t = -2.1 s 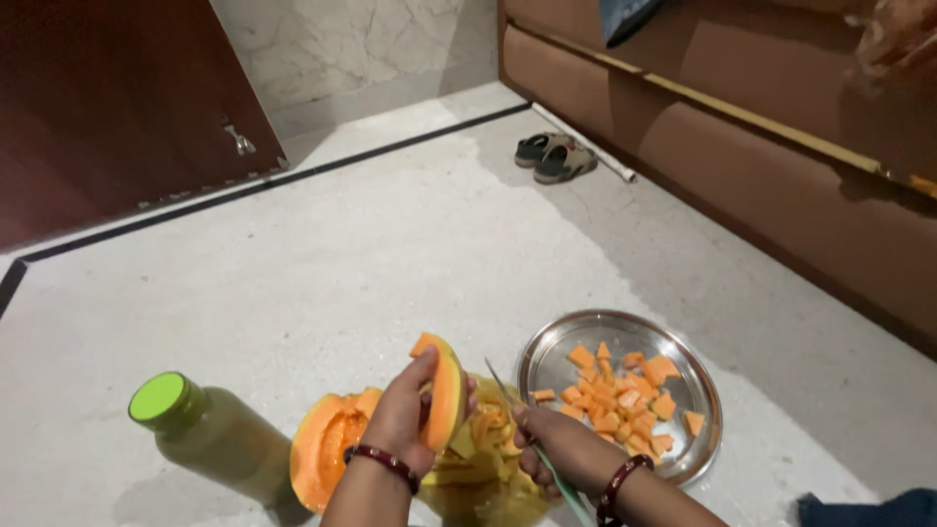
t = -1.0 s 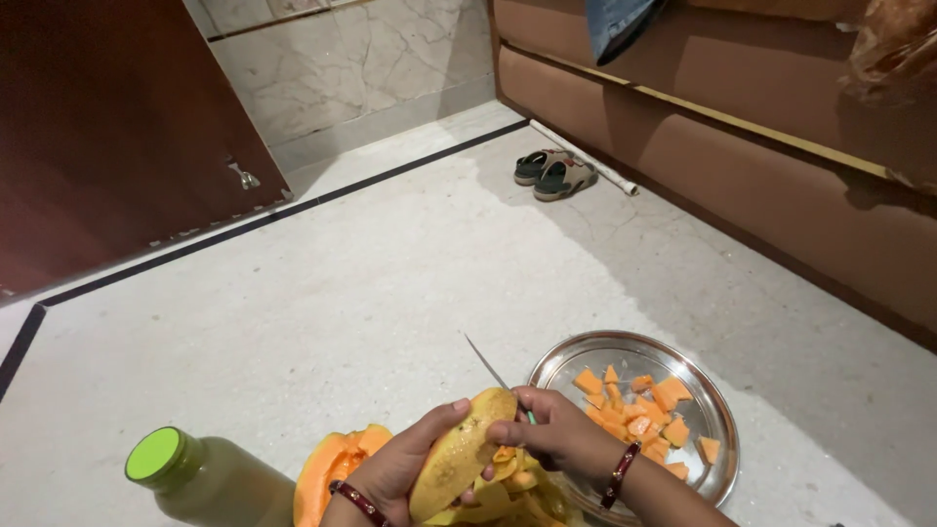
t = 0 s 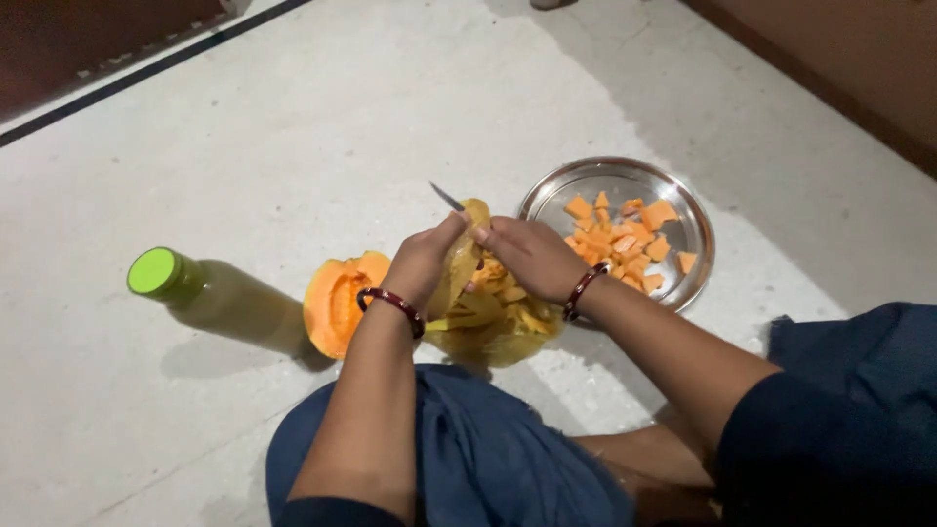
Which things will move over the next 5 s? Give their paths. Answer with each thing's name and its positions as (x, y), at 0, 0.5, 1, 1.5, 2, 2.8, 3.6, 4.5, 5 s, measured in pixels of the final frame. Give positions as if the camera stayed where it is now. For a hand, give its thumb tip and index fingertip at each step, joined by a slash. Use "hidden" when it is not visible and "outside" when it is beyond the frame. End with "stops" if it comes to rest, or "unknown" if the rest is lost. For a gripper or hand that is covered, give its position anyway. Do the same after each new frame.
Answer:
knife with mint green handle: (468, 215) (466, 210) (476, 199) (481, 220) (477, 228) (469, 256) (452, 268) (509, 289) (504, 277)
orange melon wedge: (461, 259) (462, 250) (455, 243) (452, 246) (452, 250) (454, 256) (441, 261) (451, 241) (449, 246)
left hand: (461, 213)/(479, 236) (464, 203)/(480, 226) (448, 197)/(478, 221) (443, 196)/(472, 220) (445, 198)/(468, 220) (431, 207)/(468, 225) (413, 220)/(445, 226) (415, 208)/(437, 226) (422, 202)/(462, 209)
right hand: (479, 233)/(490, 250) (478, 216)/(492, 244) (471, 231)/(486, 259) (459, 239)/(485, 254) (462, 244)/(496, 261) (444, 292)/(479, 267) (459, 270)/(463, 293) (512, 264)/(517, 304) (504, 243)/(514, 294)

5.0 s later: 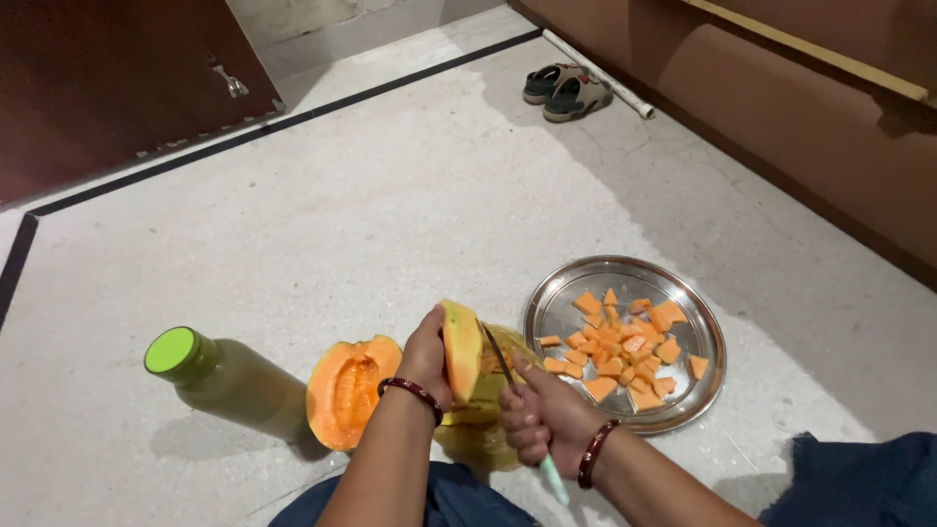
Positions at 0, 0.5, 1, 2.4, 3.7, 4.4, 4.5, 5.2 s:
knife with mint green handle: (514, 386) (517, 326) (495, 343) (484, 379) (498, 347) (498, 325) (498, 322) (489, 330)
orange melon wedge: (461, 350) (476, 346) (472, 351) (452, 366) (461, 382) (470, 372) (479, 364) (489, 363)
left hand: (439, 307)/(476, 315) (462, 304)/(504, 322) (454, 305)/(500, 323) (435, 314)/(457, 330) (473, 336)/(495, 352) (471, 311)/(510, 344) (483, 334)/(502, 359) (498, 345)/(498, 370)
right hand: (515, 353)/(523, 405) (479, 366)/(516, 347) (480, 359)/(502, 369) (489, 378)/(527, 425) (466, 378)/(514, 377) (490, 343)/(512, 391) (506, 333)/(511, 379) (507, 348)/(514, 366)

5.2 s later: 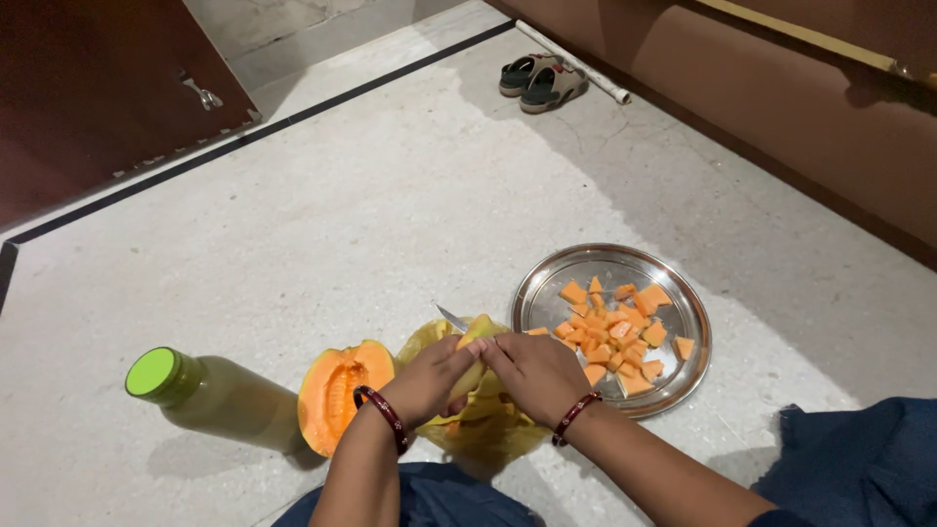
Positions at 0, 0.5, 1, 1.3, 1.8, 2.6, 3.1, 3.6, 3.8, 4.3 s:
knife with mint green handle: (466, 328) (473, 334) (477, 347) (494, 358) (480, 355) (474, 352) (479, 375) (490, 384) (536, 332) (687, 278)
orange melon wedge: (468, 362) (469, 357) (468, 355) (456, 341) (450, 356) (459, 340) (460, 345) (443, 348) (479, 340) (630, 308)
left hand: (477, 342)/(479, 367) (492, 364)/(469, 376) (481, 378)/(464, 340) (473, 363)/(463, 341) (465, 358)/(454, 356) (463, 342)/(453, 362) (472, 350)/(458, 357) (457, 367)/(436, 338) (482, 368)/(468, 325) (621, 345)/(598, 298)
right hand: (484, 345)/(495, 362) (484, 342)/(518, 387) (486, 338)/(522, 383) (493, 336)/(522, 385) (485, 365)/(489, 376) (463, 363)/(491, 385) (476, 351)/(497, 403) (487, 353)/(501, 407) (515, 326)/(525, 361) (663, 294)/(657, 307)

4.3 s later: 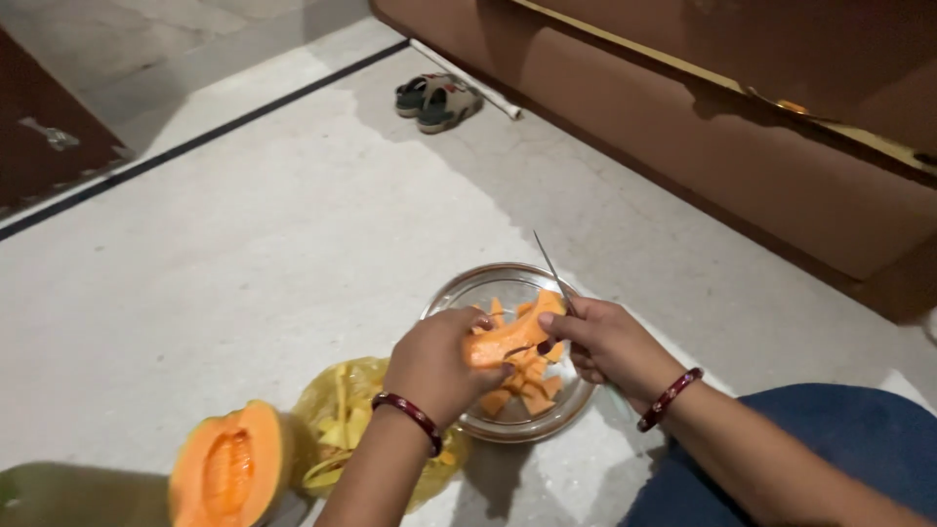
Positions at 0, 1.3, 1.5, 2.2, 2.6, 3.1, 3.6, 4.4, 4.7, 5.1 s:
knife with mint green handle: (565, 299) (526, 324) (526, 324) (529, 321) (540, 332) (522, 322) (542, 338) (539, 338) (526, 328) (540, 340)
orange melon wedge: (515, 334) (504, 345) (498, 343) (506, 341) stops
left hand: (509, 373)/(486, 325) (491, 336)/(491, 333) (489, 333)/(490, 333) (495, 335)/(498, 334) (493, 333)/(497, 333) (497, 335)/(503, 334) (497, 337)/(505, 338) (500, 337)/(510, 339) stops
right hand: (544, 317)/(541, 330) (529, 339)/(567, 371) (532, 334)/(566, 373) (528, 350)/(571, 376) (527, 352)/(570, 375) (523, 349)/(556, 379) (525, 356)/(569, 383) (528, 353)/(555, 381) (523, 359)/(556, 385) (527, 349)/(541, 381)

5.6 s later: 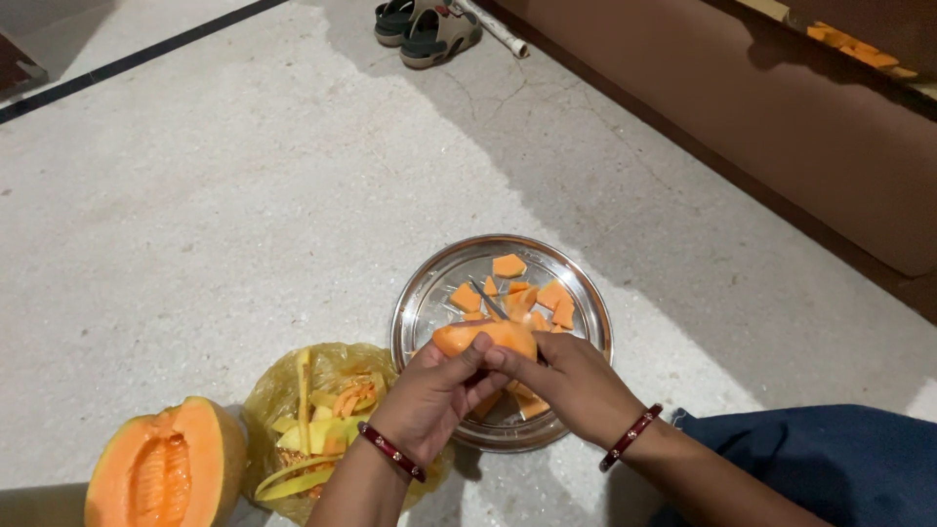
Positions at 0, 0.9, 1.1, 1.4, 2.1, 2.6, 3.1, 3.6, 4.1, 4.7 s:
knife with mint green handle: (505, 316) (501, 318) (504, 333) (522, 329) (498, 331) (501, 319) (518, 339) (493, 327) (519, 337) (519, 341)
right hand: (495, 356)/(503, 372) (498, 352)/(504, 382) (502, 345)/(504, 387) (501, 349)/(534, 378) (502, 343)/(521, 387) (496, 353)/(519, 381) (498, 352)/(531, 390) (502, 352)/(531, 386) (500, 359)/(528, 375) (506, 357)/(521, 380)

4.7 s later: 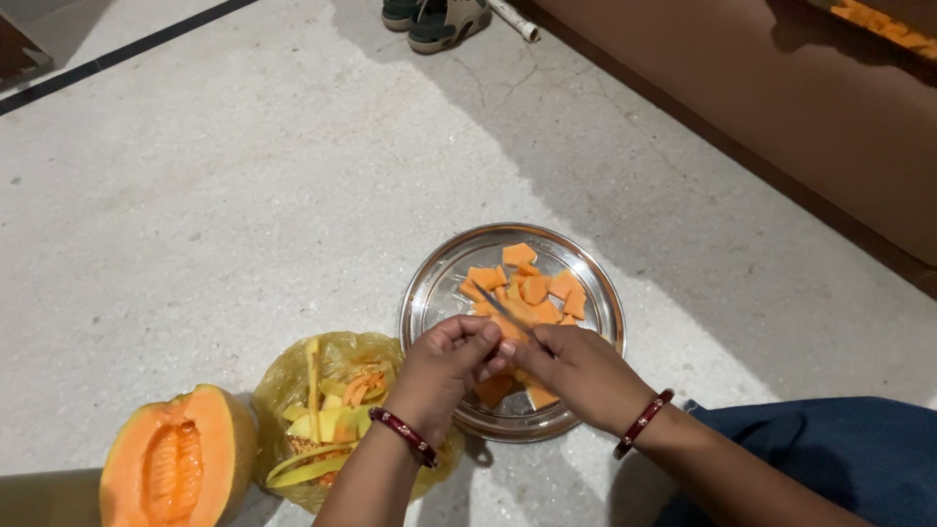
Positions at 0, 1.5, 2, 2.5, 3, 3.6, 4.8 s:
knife with mint green handle: (527, 329) (518, 326) (491, 327) (554, 337) (557, 332) (555, 310) (318, 379)
left hand: (491, 328)/(497, 330) (493, 325)/(495, 334) (497, 332)/(488, 334) (481, 349)/(470, 314) (486, 348)/(472, 316) (488, 344)/(477, 311) (206, 354)/(185, 333)
right hand: (513, 346)/(529, 369) (509, 346)/(532, 368) (515, 345)/(520, 381) (556, 348)/(564, 341) (573, 343)/(576, 337) (574, 327)/(572, 323) (281, 428)/(312, 403)

